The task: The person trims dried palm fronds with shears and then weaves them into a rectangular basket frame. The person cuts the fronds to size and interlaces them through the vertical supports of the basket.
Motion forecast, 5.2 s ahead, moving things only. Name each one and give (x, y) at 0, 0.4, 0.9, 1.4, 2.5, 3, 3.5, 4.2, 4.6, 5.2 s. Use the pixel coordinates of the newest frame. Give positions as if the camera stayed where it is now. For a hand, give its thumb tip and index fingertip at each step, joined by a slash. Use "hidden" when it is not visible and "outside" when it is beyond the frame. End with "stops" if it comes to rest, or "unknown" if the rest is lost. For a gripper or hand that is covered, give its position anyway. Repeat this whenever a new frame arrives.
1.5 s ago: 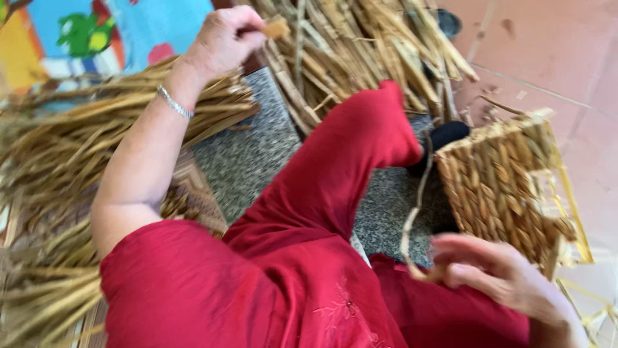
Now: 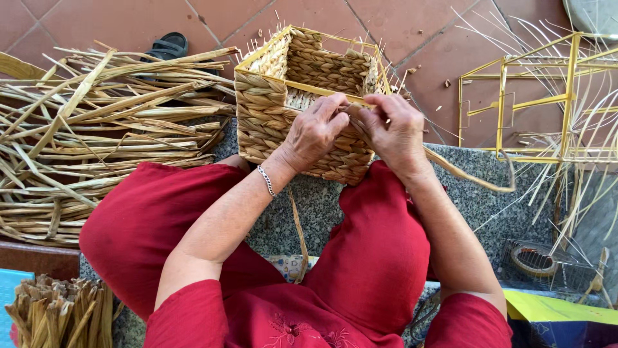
long pale dried frond: (462, 174) (463, 153) (440, 142) (413, 166) (386, 154) (447, 165) (379, 180) (383, 185) (380, 184) (378, 189)
short dried frond: hidden hidden (371, 130) (486, 111) (391, 124) (390, 119) (388, 40) (325, 210) (309, 197) (278, 118)
left hand: (342, 120)/(343, 116) (347, 117)/(351, 110) (361, 100)/(374, 92) (370, 128)/(372, 117) (363, 110)/(364, 97) (362, 109)/(371, 91) (361, 109)/(372, 91) (361, 116)/(377, 110) (370, 122)/(370, 119) (371, 123)/(360, 118)
right hand: (362, 111)/(368, 99) (354, 114)/(361, 114) (378, 145)/(385, 136) (404, 102)/(403, 100) (398, 171)/(412, 160) (528, 175)/(548, 174) (368, 137)/(370, 124) (370, 138)/(376, 124) (390, 133)/(390, 124) (381, 130)/(384, 125)

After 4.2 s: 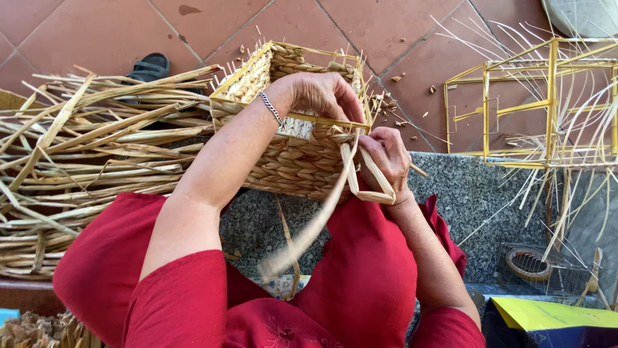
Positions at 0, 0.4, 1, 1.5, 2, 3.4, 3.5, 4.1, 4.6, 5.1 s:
long pale dried frond: (372, 193) (370, 193) (369, 198) (368, 174) (381, 153) (378, 125) (380, 129) (432, 159) (423, 130) (415, 127)
short dried frond: (317, 220) (302, 209) (267, 133) (316, 153) (337, 139) (388, 145) (385, 148) (406, 158) (380, 159) (350, 147)
left hand: (347, 128)/(361, 121) (356, 133)/(357, 131) (358, 134)/(348, 130) (335, 129)/(348, 115) (329, 130)/(344, 117) (325, 130)/(345, 117) (327, 132)/(346, 120) (326, 132)/(335, 132) (327, 135)/(335, 123) (324, 140)/(333, 135)
right hand: (356, 148)/(361, 134) (375, 142)/(375, 134) (367, 141)/(370, 136) (398, 122)/(396, 128) (401, 123)/(398, 111) (404, 114)/(409, 117) (412, 119)/(417, 122) (493, 171)/(495, 179) (374, 161)/(377, 150) (343, 148)/(336, 138)

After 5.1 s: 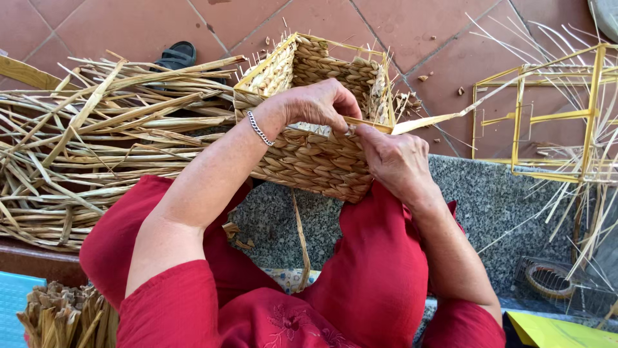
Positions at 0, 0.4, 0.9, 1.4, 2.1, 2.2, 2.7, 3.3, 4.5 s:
rectangular woven basket: (315, 118) (312, 117) (319, 106) (313, 113) (315, 112) (323, 116) (321, 144) (340, 156) (318, 142)
long pale dried frond: (439, 119) (437, 114) (441, 111) (454, 138) (400, 134) (407, 144) (330, 179) (307, 206) (301, 205)
short dried frond: (372, 137) (375, 135) (392, 149) (489, 169) (398, 124) (388, 122) (333, 130) (315, 165) (271, 154)
left hand: (345, 131)/(354, 126) (349, 131)/(363, 115) (371, 123)/(387, 104) (364, 124)/(385, 102) (368, 106)/(379, 85) (347, 106)/(357, 80) (229, 101)/(220, 72) (245, 144)/(248, 129) (263, 162)/(255, 157)
right hand: (364, 138)/(358, 127) (387, 129)/(381, 120) (389, 151)/(395, 138) (400, 138)/(404, 131) (420, 120)/(408, 125) (425, 114)/(419, 113) (418, 113)/(415, 117) (418, 153)/(439, 153) (270, 148)/(269, 144)

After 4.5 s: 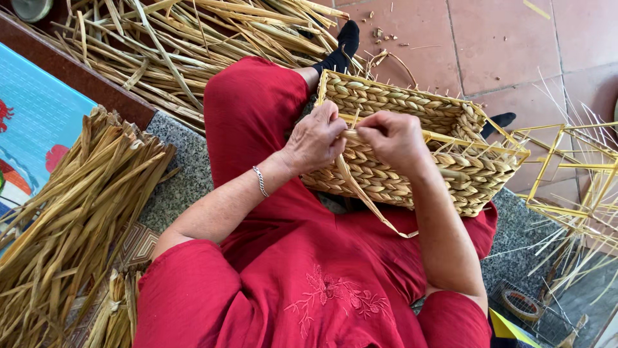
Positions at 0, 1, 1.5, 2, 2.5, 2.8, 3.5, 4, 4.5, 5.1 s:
rectangular woven basket: (410, 145) (415, 141) (420, 142) (416, 138) (419, 139) (415, 141) (416, 138) (413, 134) (415, 135) (420, 133)
long pale dried frond: (362, 196) (363, 190) (359, 185) (357, 178) (373, 133) (373, 132) (391, 154) (417, 160) (428, 189) (378, 149)
short dried frond: (355, 135) (358, 134) (429, 190) (437, 179) (454, 199) (383, 167) (385, 163) (402, 176) (367, 151) (372, 128)
left hand: (342, 139)/(338, 131) (347, 137)/(352, 124) (336, 137)/(335, 131) (341, 113)/(343, 91) (336, 141)/(353, 122) (349, 142)/(354, 121) (350, 122)/(352, 115) (363, 124)/(350, 129) (362, 132)/(358, 134) (357, 150)/(362, 133)
right hand: (359, 129)/(358, 125) (366, 128)/(364, 123) (356, 129)/(367, 126) (362, 143)/(375, 141) (381, 140)/(389, 140) (387, 130)/(394, 128) (420, 173)/(429, 179) (469, 180)/(488, 188) (368, 160)/(376, 153) (386, 125)/(391, 123)

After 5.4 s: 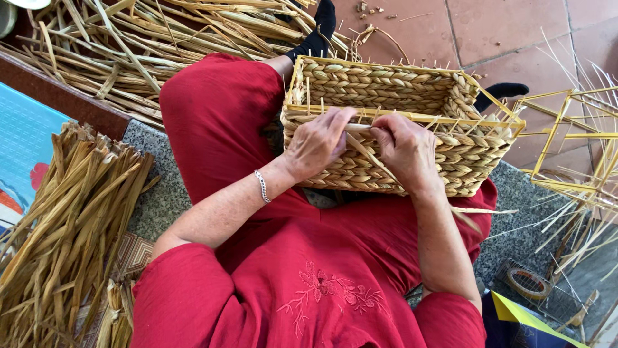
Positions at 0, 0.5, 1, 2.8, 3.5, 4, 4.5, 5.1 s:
rectangular woven basket: (400, 128) (403, 130) (387, 130) (398, 130) (409, 125) (412, 126) (409, 125) (406, 129)
long pale dried frond: (369, 157) (429, 172) (377, 168) (393, 175) (449, 206) (458, 201) hidden hidden
short dried frond: (359, 128) (353, 134) (376, 139) (425, 148) hidden hidden hidden hidden
long tan dried frond: hidden hidden hidden hidden (504, 149) (489, 170) (478, 174) (470, 164)
left hand: (345, 132)/(349, 116) (338, 128)/(336, 129) (301, 104)/(302, 96) (334, 126)/(340, 121) (340, 139)/(341, 132) (348, 109)/(357, 97) (349, 126)/(368, 111) (354, 134)/(357, 130)
right hand: (369, 130)/(377, 124) (355, 131)/(370, 134) (410, 148)/(425, 149) (571, 187)/(570, 182) (360, 125)/(370, 127) (380, 132)/(384, 128) (383, 140)/(394, 140) (375, 126)/(395, 131)

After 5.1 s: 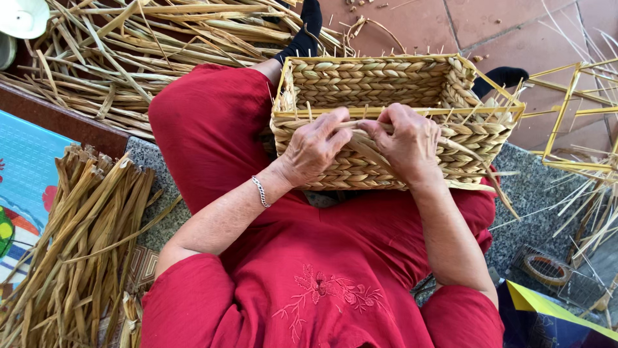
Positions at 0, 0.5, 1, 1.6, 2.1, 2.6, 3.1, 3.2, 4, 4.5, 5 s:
long tan dried frond: (464, 153) (473, 174) (496, 158) (477, 182) (489, 182) (487, 184) (485, 184) (489, 183) (483, 188) (483, 185) (414, 173)
left hand: (341, 135)/(342, 131) (353, 112)/(358, 97) (353, 146)/(372, 122) (360, 137)/(378, 102) (359, 123)/(361, 119) (367, 119)/(370, 110) (363, 154)/(384, 126) (369, 156)/(385, 119) (370, 137)/(376, 123) (372, 112)/(370, 103) (367, 120)/(366, 113)
right hand: (362, 123)/(383, 126) (382, 142)/(395, 132) (387, 135)/(397, 131) (394, 124)/(401, 124) (375, 126)/(394, 129) (376, 164)/(393, 146) (397, 132)/(395, 130) (394, 125)/(396, 120) (387, 128)/(409, 123) (390, 138)/(405, 138) (446, 198)/(454, 197)

